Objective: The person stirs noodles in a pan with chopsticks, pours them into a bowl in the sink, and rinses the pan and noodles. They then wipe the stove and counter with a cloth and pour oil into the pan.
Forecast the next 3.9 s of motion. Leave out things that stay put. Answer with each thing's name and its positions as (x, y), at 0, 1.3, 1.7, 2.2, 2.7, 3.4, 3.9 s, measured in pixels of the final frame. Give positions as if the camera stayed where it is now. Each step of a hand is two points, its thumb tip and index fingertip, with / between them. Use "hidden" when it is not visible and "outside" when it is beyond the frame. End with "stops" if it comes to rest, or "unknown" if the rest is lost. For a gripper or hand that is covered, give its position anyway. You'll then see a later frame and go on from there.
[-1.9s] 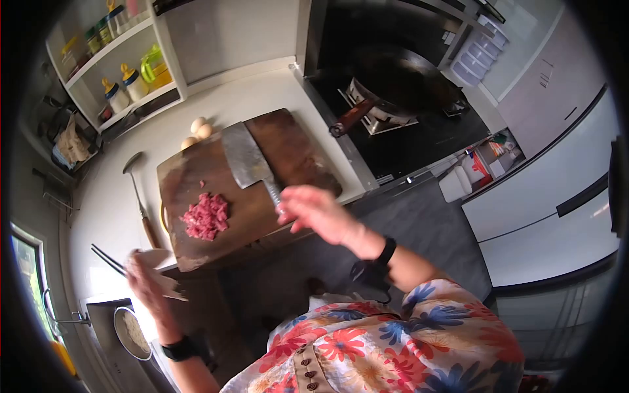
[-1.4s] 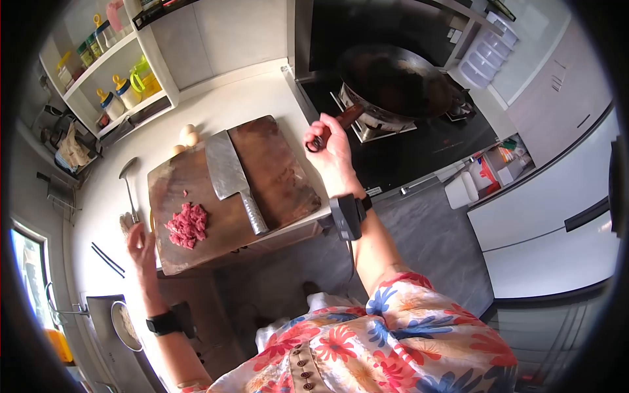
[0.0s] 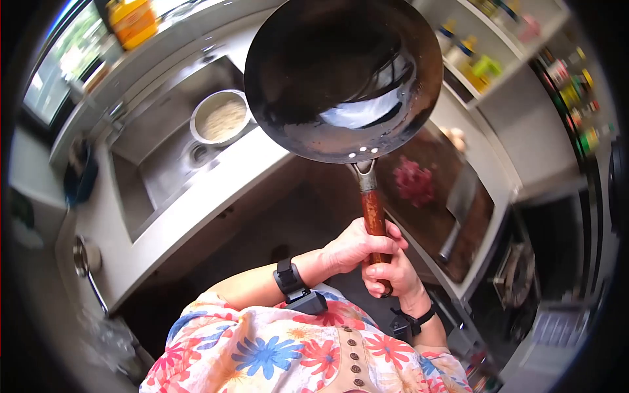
black wok with wooden handle: (343, 77) (166, 100) (176, 91) (448, 124) (544, 270) (540, 276) (541, 279)
left hand: (398, 244)/(398, 235) (239, 204)/(235, 190) (261, 201)/(258, 190) (453, 286)/(449, 284) (465, 319)/(462, 318) unknown
right hand: (370, 270)/(366, 264) (249, 210)/(236, 184) (262, 222)/(256, 196) (431, 303)/(427, 301) (501, 324)/(501, 321) (526, 277)/(520, 278) (527, 258)/(520, 250)

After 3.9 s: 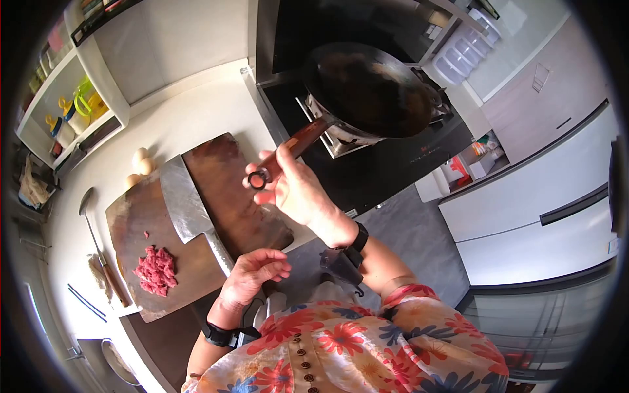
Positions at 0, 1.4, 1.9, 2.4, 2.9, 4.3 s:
left hand: (280, 265)/(285, 259) (272, 213)/(269, 211) (271, 215)/(271, 213) stops
right hand: (286, 147)/(264, 161) (385, 200)/(372, 212) (372, 204)/(375, 209) (372, 205)/(380, 208) (374, 205)/(378, 210) (370, 249)/(367, 248)

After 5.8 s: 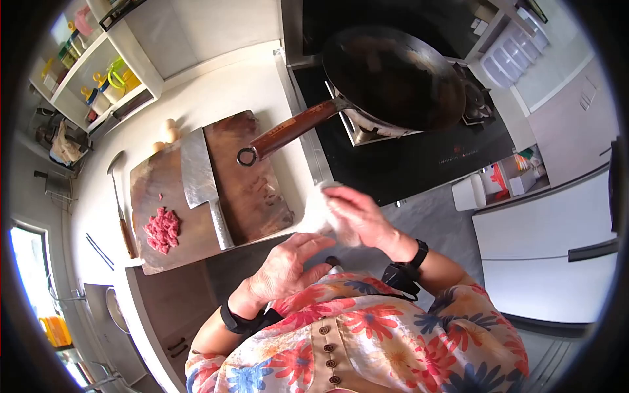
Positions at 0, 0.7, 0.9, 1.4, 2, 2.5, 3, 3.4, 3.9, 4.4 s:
white cloth: (324, 213) (303, 118) (307, 135) (307, 166) (308, 166) (312, 165) (326, 162) (335, 163) (338, 171) (330, 164)
left hand: (324, 263)/(327, 241) (255, 251)/(254, 237) (248, 215)/(243, 191) (263, 134)/(258, 123) (249, 101)/(247, 96) (235, 103)/(229, 97) (137, 232)/(135, 224) (69, 225)/(70, 218) (83, 136)/(86, 131) (108, 75)/(110, 78)
right hand: (333, 202)/(323, 193) (295, 136)/(294, 119) (302, 159)/(297, 140) (326, 204)/(316, 183) (324, 204)/(315, 183) (324, 202)/(315, 183) (324, 204)/(314, 185) (320, 202)/(313, 184) (312, 199)/(308, 181) (313, 195)/(307, 180)

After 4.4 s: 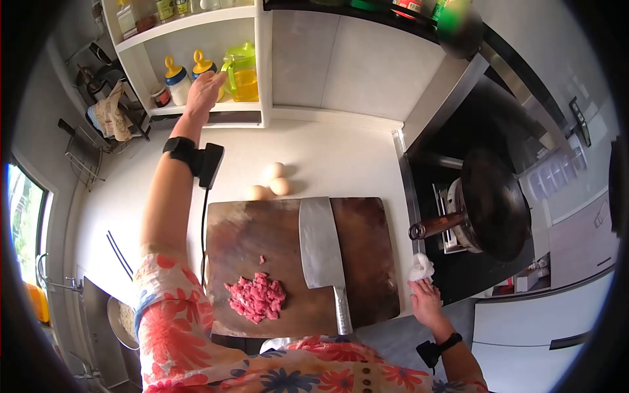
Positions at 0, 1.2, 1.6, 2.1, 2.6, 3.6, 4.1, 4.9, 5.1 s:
white cloth: (422, 267) (420, 233) (426, 243) (425, 259) (425, 260) (423, 261) (423, 261) hidden hidden
oil jug with green top: (242, 74) (252, 155) (380, 289) (397, 286) stops
left hand: (224, 72)/(220, 75) (196, 137)/(196, 171) (341, 296)/(341, 322) (378, 294)/(373, 308) (390, 292)/(382, 310) (383, 293)/(376, 308) (383, 292)/(375, 308) unknown
right hand: (412, 298)/(411, 284) (413, 259)/(410, 244) (419, 270)/(414, 253) (417, 288)/(414, 272) stops

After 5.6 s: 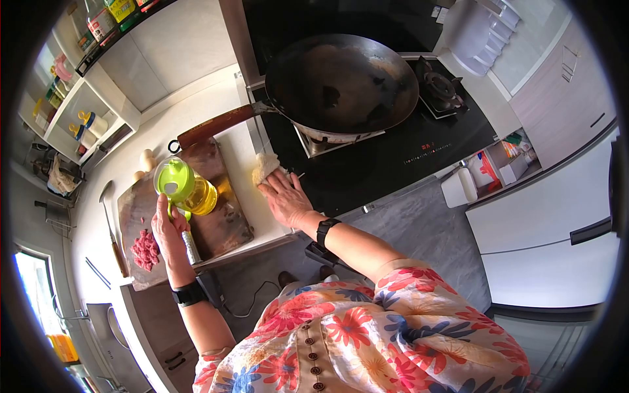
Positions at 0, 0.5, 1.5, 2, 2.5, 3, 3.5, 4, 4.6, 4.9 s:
oil jug with green top: (186, 187) (185, 188) hidden hidden hidden (184, 190) (182, 190) (183, 190) (185, 193) (188, 201)

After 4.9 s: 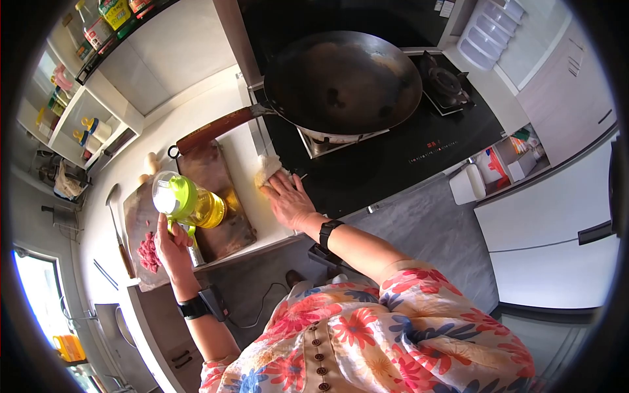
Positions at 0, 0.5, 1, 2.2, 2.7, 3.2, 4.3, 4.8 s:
oil jug with green top: (191, 202) (198, 197) (197, 196) (234, 137) (259, 87) (292, 69) (302, 26) (289, 52)
left hand: (159, 215)/(171, 234) (163, 210)/(178, 229) (165, 209)/(179, 229) (166, 108)/(172, 148) (229, 29)/(205, 66) (302, 32)/(271, 48) (337, 2)/(308, 9) (325, 28)/(290, 33)

